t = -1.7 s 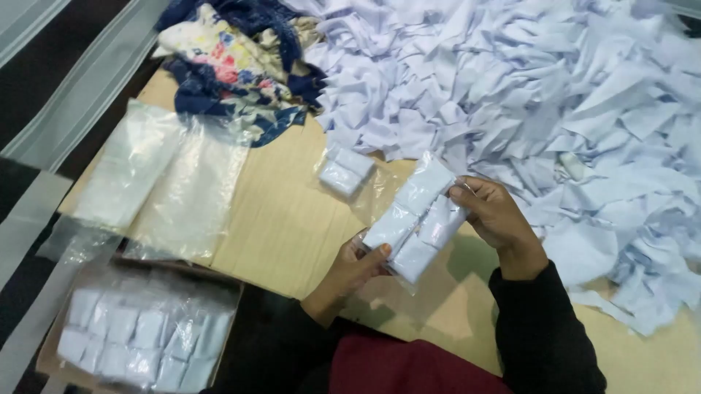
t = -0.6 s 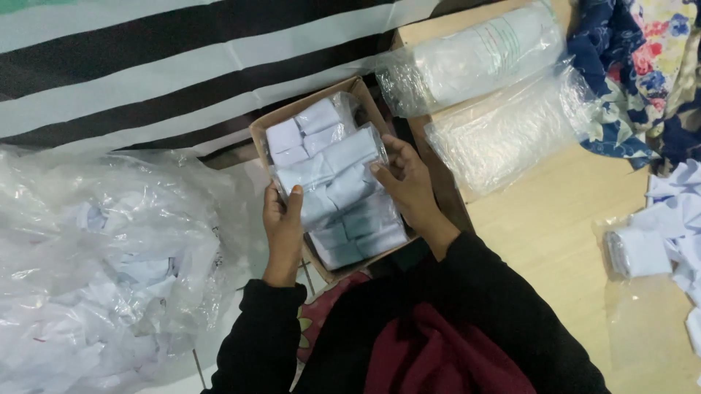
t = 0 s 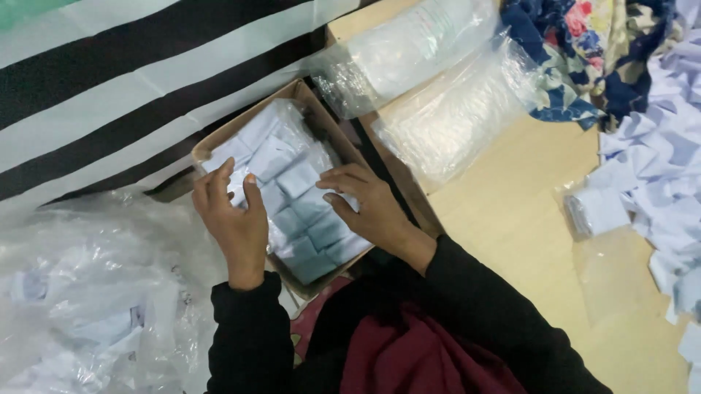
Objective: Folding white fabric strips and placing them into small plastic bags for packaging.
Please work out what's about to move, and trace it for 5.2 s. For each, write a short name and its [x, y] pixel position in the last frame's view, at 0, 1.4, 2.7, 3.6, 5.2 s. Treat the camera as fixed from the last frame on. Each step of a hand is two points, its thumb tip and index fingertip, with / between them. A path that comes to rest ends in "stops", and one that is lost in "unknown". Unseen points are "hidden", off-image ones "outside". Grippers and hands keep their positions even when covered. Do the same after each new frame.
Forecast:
partly filled clear plastic bag: [602, 241] [624, 274] [588, 245] [640, 270] [640, 270]
left hand: [247, 180]/[233, 161] [654, 352]/[654, 317] [591, 271]/[605, 254] outside [653, 308]/[668, 314]
right hand: [325, 195]/[315, 183] [656, 305]/[662, 303] [660, 308]/[658, 299] outside unknown

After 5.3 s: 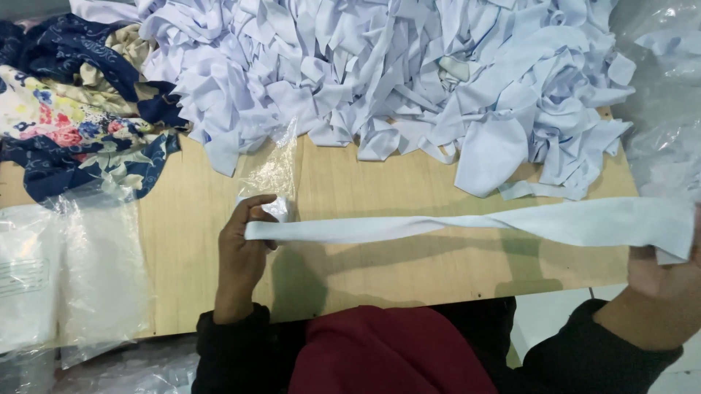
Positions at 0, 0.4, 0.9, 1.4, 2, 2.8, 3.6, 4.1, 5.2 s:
white fabric strip: [482, 222] [381, 245] [376, 242] [362, 241] [450, 239] [431, 236] [375, 240] stops
left hand: [259, 207]/[276, 202] [190, 244]/[207, 238] [221, 278]/[225, 272] [151, 271]/[149, 276] [435, 271]/[440, 224] [339, 243]/[335, 242] [323, 211]/[316, 202] [366, 162]/[362, 160] [372, 176]/[373, 170]
right hand: [683, 208]/[674, 192] [547, 215]/[550, 210] [501, 221]/[517, 202] [513, 216]/[511, 204] [521, 220]/[515, 213] [517, 218]/[515, 214] [416, 192]/[417, 184] [369, 188]/[368, 184] [370, 192]/[377, 160]

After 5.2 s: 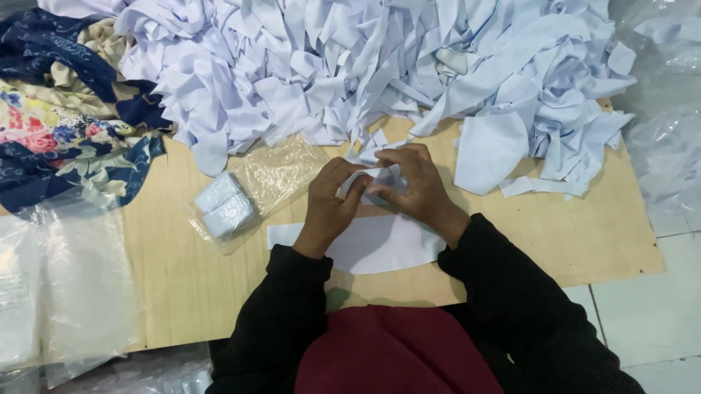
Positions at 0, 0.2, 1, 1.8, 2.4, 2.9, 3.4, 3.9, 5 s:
white fabric strip: [372, 244] [372, 244] [372, 244] [372, 244] [372, 244] [372, 244] [372, 244] [366, 242] [341, 222]
white fabric strip: [376, 175] [365, 172] [342, 159] [347, 171] [364, 137] [346, 180] [350, 167] [352, 164] [351, 146]
left hand: [370, 175]/[371, 168] [350, 163]/[352, 168] [292, 149]/[299, 149] [277, 149]/[283, 148] [272, 142]/[278, 141] [295, 193]/[297, 193] [294, 209]/[292, 210] [279, 228]/[282, 215] [259, 171]/[257, 170]
right hand: [368, 191]/[375, 158] [376, 179]/[382, 174] [402, 161]/[416, 169] [389, 182]/[389, 169] [442, 136]/[439, 120] [405, 185]/[396, 187] [408, 167]/[407, 151] [435, 218]/[434, 209] [431, 121]/[428, 111]

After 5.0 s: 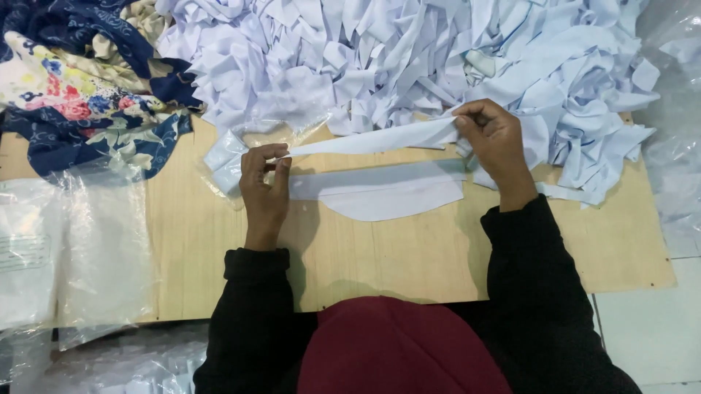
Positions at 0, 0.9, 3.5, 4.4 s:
white fabric strip: [378, 139] [387, 179] [399, 189] [402, 182]
left hand: [288, 156]/[285, 156] [290, 169]/[296, 171] [318, 185]/[316, 184] [314, 181]/[307, 174]
right hand: [457, 121]/[454, 111] [490, 167]/[493, 176] unknown

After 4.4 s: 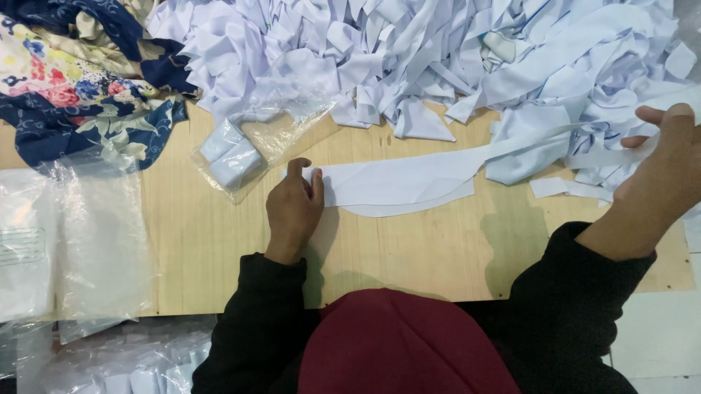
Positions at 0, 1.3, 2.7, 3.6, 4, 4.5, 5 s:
white fabric strip: [411, 177] [393, 184] [386, 184] [388, 185] [378, 185] stops
left hand: [318, 173]/[310, 166] [324, 185]/[324, 183] [172, 196]/[183, 182] [300, 161]/[299, 157] [318, 178]/[301, 190] [317, 183]/[306, 185] [316, 184]/[310, 183]
right hand: [675, 110]/[679, 99] [464, 162]/[459, 151] [481, 165]/[464, 167] [454, 168]/[449, 159] [448, 164]/[445, 158] stops

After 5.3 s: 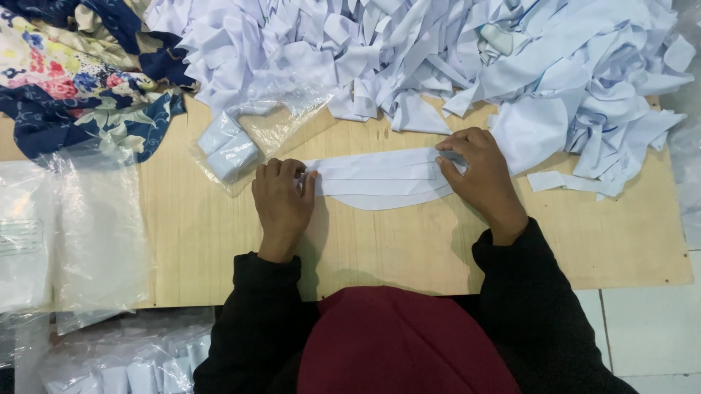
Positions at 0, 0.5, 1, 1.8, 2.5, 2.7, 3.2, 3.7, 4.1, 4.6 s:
white fabric strip: [378, 202] [378, 202] [399, 200] [429, 179] [420, 182] [413, 182] [404, 186] [378, 160] [378, 167] [374, 166]
white fabric strip: [372, 174] [374, 174] [398, 174] [428, 173] [420, 174] [414, 174] [402, 179] [377, 155] [378, 162] [374, 161]
left hand: [309, 171]/[300, 172] [311, 171]/[281, 164] [348, 169]/[335, 162] [391, 144]/[381, 139] [389, 163]/[379, 158] [380, 166]/[372, 161] [368, 173]/[369, 158] [340, 152]/[341, 141] [348, 168]/[346, 156] [382, 141]/[375, 113]
right hand: [441, 157]/[438, 150] [451, 149]/[449, 144] [503, 128]/[502, 114] [465, 156]/[469, 144] [462, 146]/[466, 132] [453, 158]/[458, 144] [433, 161]/[439, 150] [402, 128]/[401, 108] [395, 131]/[397, 114] [385, 123]/[388, 115]

